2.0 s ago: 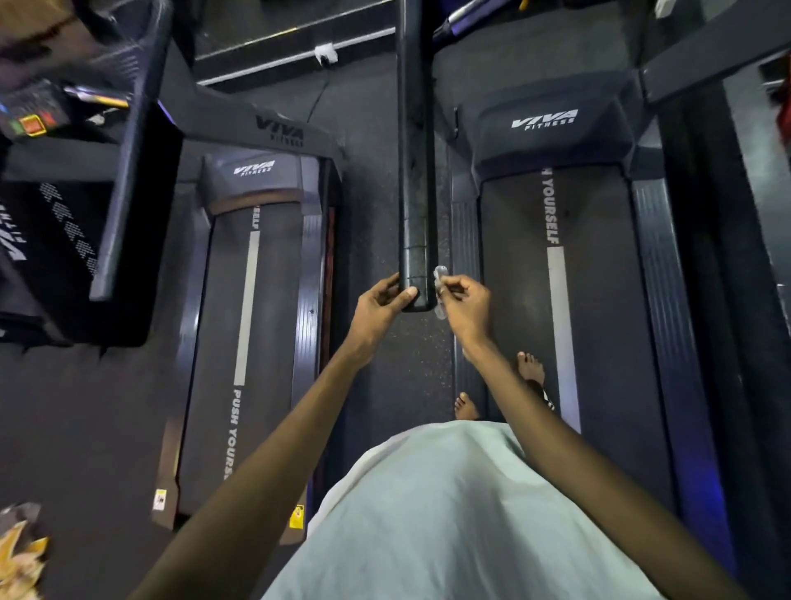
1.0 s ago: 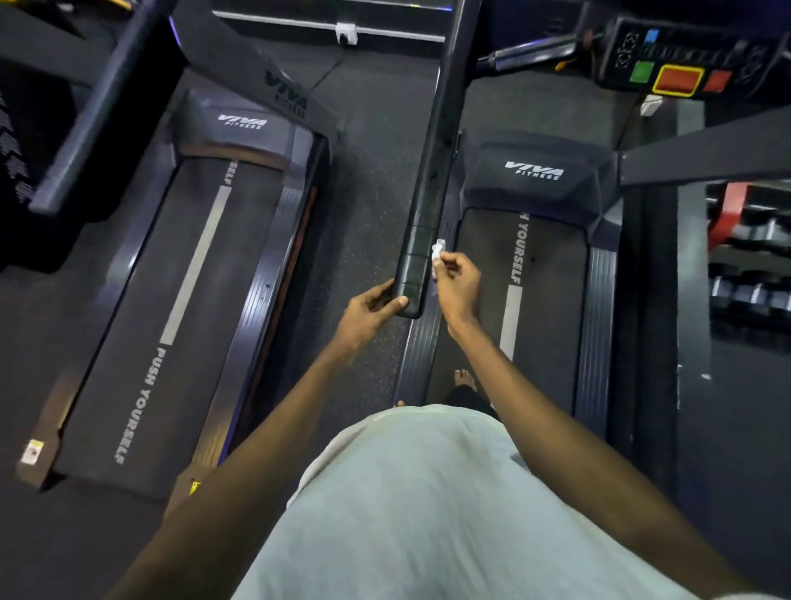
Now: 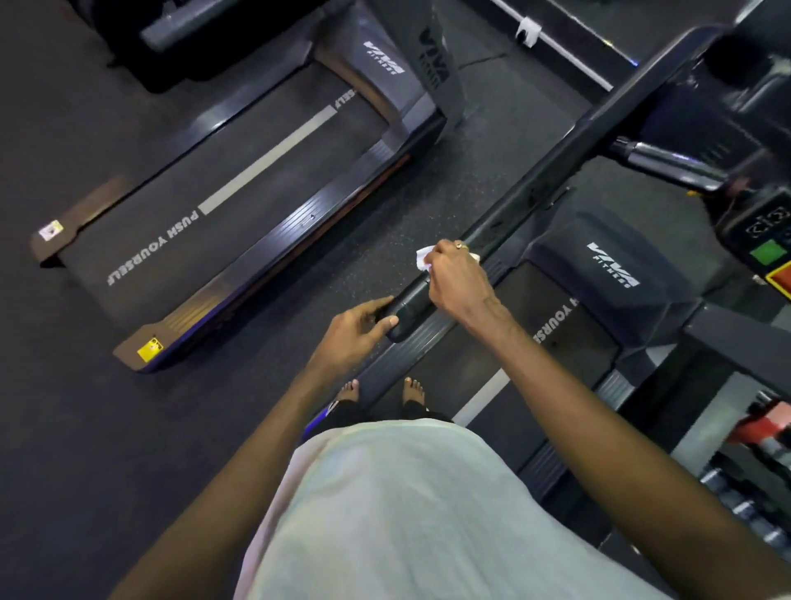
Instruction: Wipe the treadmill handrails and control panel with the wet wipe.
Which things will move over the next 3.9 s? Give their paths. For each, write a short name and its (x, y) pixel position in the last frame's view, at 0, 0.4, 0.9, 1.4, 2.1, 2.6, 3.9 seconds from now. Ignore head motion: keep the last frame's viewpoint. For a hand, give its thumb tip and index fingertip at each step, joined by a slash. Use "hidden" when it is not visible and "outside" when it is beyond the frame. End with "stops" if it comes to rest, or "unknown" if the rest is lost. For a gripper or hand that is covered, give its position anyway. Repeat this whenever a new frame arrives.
white wet wipe: (425, 257) (421, 268) hidden hidden (444, 258) (454, 289) (480, 275)
left hand: (396, 322)/(392, 300) (395, 331)/(388, 301) (391, 328)/(389, 303) (389, 322)/(389, 302) (401, 310)/(408, 286) (402, 309)/(412, 285) (437, 311)/(422, 271)
right hand: (439, 270)/(427, 265) (430, 270)/(427, 268) (410, 275)/(420, 281) (411, 272)/(422, 272) (436, 279)/(438, 264) (446, 304)/(456, 287) (477, 280)/(459, 291)

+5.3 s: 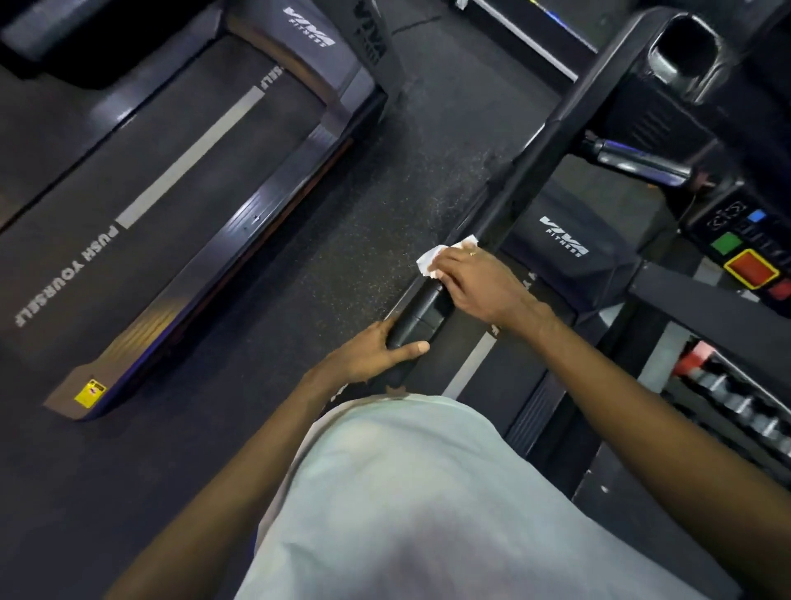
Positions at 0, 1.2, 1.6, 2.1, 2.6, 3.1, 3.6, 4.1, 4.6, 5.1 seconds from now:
white wet wipe: (435, 257) (443, 235) (473, 249) (485, 275) (481, 283) (485, 239) (487, 238) (505, 252) (513, 259) (488, 224)
left hand: (427, 346)/(413, 318) (426, 340)/(403, 303) (429, 342)/(416, 305) (427, 315)/(425, 290) (432, 306)/(420, 289) (463, 320)/(431, 271) (463, 319)/(436, 274) (453, 326)/(431, 276) (456, 320)/(429, 287) (473, 307)/(440, 264)
right hand: (439, 272)/(434, 274) (449, 249)/(448, 247) (449, 295)/(472, 256) (457, 292)/(478, 275) (470, 287)/(464, 282) (466, 282)/(476, 247) (467, 283)/(486, 245) (496, 255)/(488, 253) (505, 264)/(495, 254) (480, 260)/(481, 228)

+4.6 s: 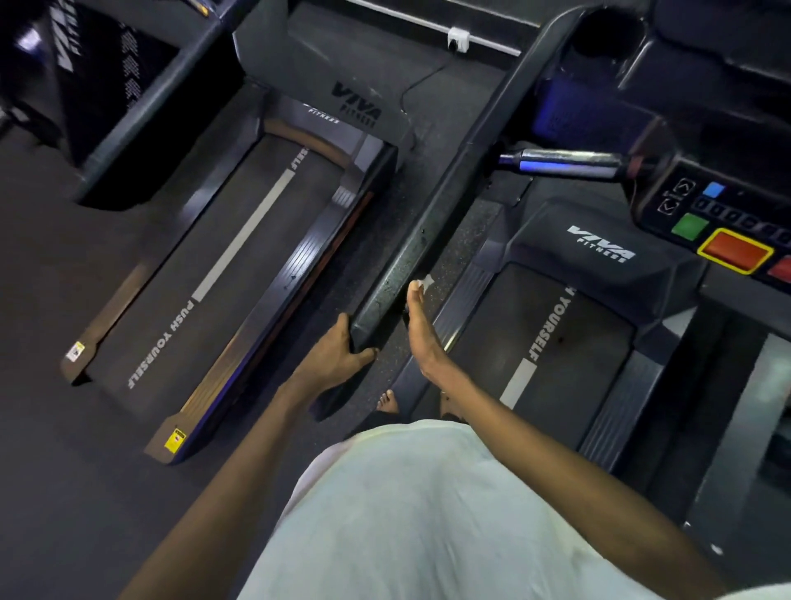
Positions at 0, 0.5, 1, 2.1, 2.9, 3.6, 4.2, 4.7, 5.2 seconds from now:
white wet wipe: (426, 283) (391, 256) (378, 261) (391, 233) (424, 256) (430, 267) (421, 233) (409, 222) (406, 220)
left hand: (377, 350)/(355, 321) (380, 335)/(356, 299) (365, 333)/(351, 297) (362, 314)/(370, 296) (372, 307)/(373, 267) (394, 303)/(384, 253) (398, 300)/(382, 255) (400, 292)/(381, 255) (389, 278)/(384, 256)
right hand: (408, 290)/(416, 281) (386, 291)/(390, 260) (380, 264)/(386, 268) (400, 255)/(390, 240) (401, 275)/(424, 259) (410, 285)/(427, 272) (415, 263)/(419, 234) (417, 243)/(407, 228) (413, 214)/(417, 222)

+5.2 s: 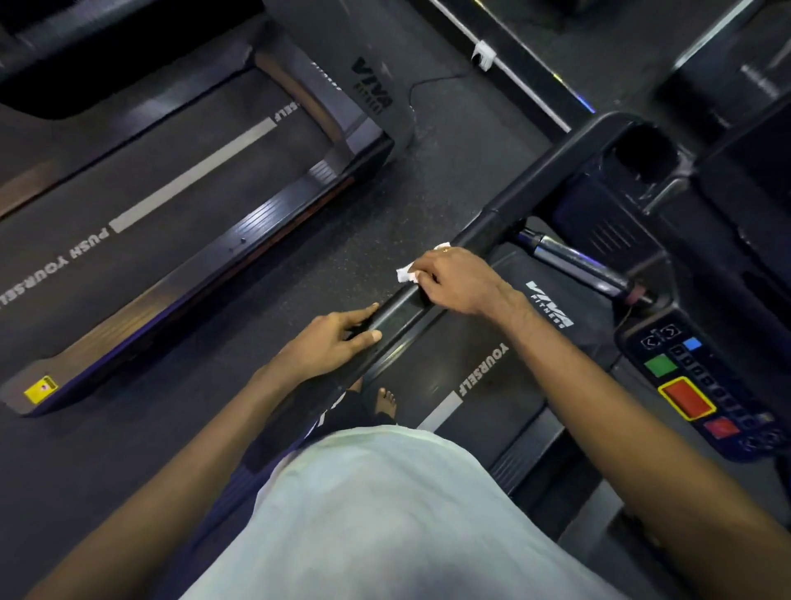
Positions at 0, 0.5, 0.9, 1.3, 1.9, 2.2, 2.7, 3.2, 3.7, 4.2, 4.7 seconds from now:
white wet wipe: (412, 270) (407, 272) (407, 267) (417, 252) (468, 279) (466, 280) (470, 284) (484, 242) (475, 233) (504, 243) (503, 250)
left hand: (379, 333)/(378, 301) (382, 328)/(377, 302) (381, 327)/(376, 299) (385, 324)/(386, 291) (400, 308)/(406, 275) (403, 305)/(409, 273) (424, 303)/(421, 263) (428, 304)/(424, 264) (427, 307)/(422, 263) (434, 309)/(429, 264) (430, 295)/(428, 259)
right hand: (423, 269)/(421, 274) (412, 260)/(428, 270) (414, 258)/(434, 269) (422, 264)/(421, 269) (440, 291)/(451, 281) (443, 282)/(452, 285) (454, 290)/(455, 283) (460, 273)/(471, 243) (459, 258)/(469, 232) (481, 241)/(500, 238) (485, 244)/(481, 251)

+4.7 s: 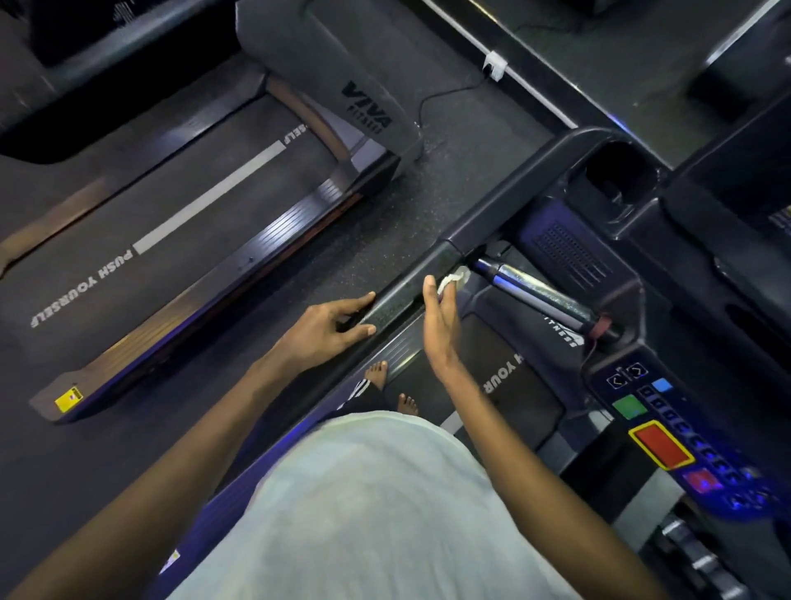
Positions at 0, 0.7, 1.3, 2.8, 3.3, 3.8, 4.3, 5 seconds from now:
white wet wipe: (454, 280) (407, 252) (437, 227) (461, 276) (591, 361) outside outside outside
left hand: (373, 328)/(374, 290) (382, 311)/(380, 285) (381, 306)/(384, 286) (410, 294)/(411, 262) (511, 328)/(544, 317) (743, 507)/outside outside outside
right hand: (426, 276)/(438, 279) (394, 248)/(412, 264) (424, 246)/(429, 240) (457, 284)/(453, 286) (598, 361)/(592, 368) outside outside outside

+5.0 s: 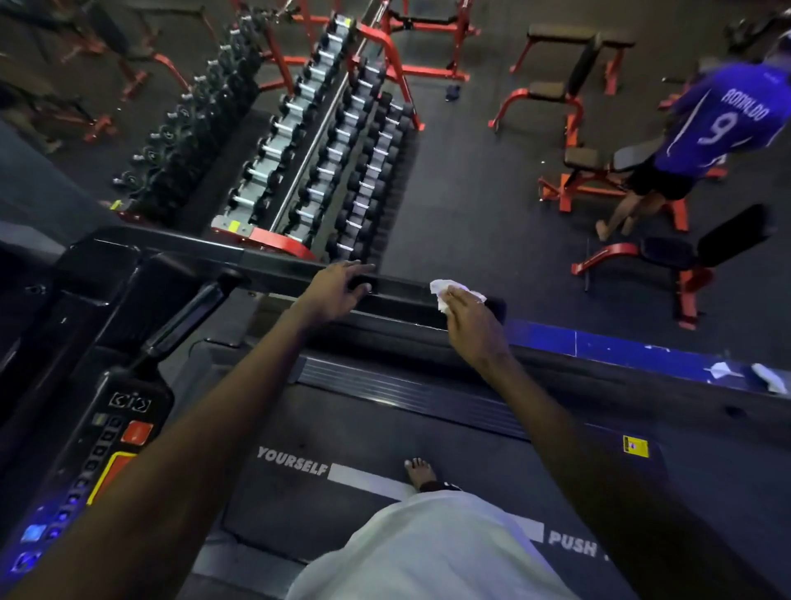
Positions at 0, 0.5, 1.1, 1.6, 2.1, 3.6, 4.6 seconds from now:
white wet wipe: (450, 292) (471, 293) (471, 293) (455, 285) (481, 309) (480, 334) (490, 288)
left hand: (366, 292)/(366, 273) (369, 294)/(367, 276) (368, 289)/(370, 271) (381, 291)/(387, 276) (403, 289)/(414, 281) (431, 304)/(438, 286) (437, 298)/(429, 286)
right hand: (455, 308)/(442, 295) (445, 324)/(466, 297) (425, 313)/(458, 293) (426, 300)/(450, 290) (441, 304)/(481, 315) (501, 321)/(478, 316) (515, 284)/(481, 294)

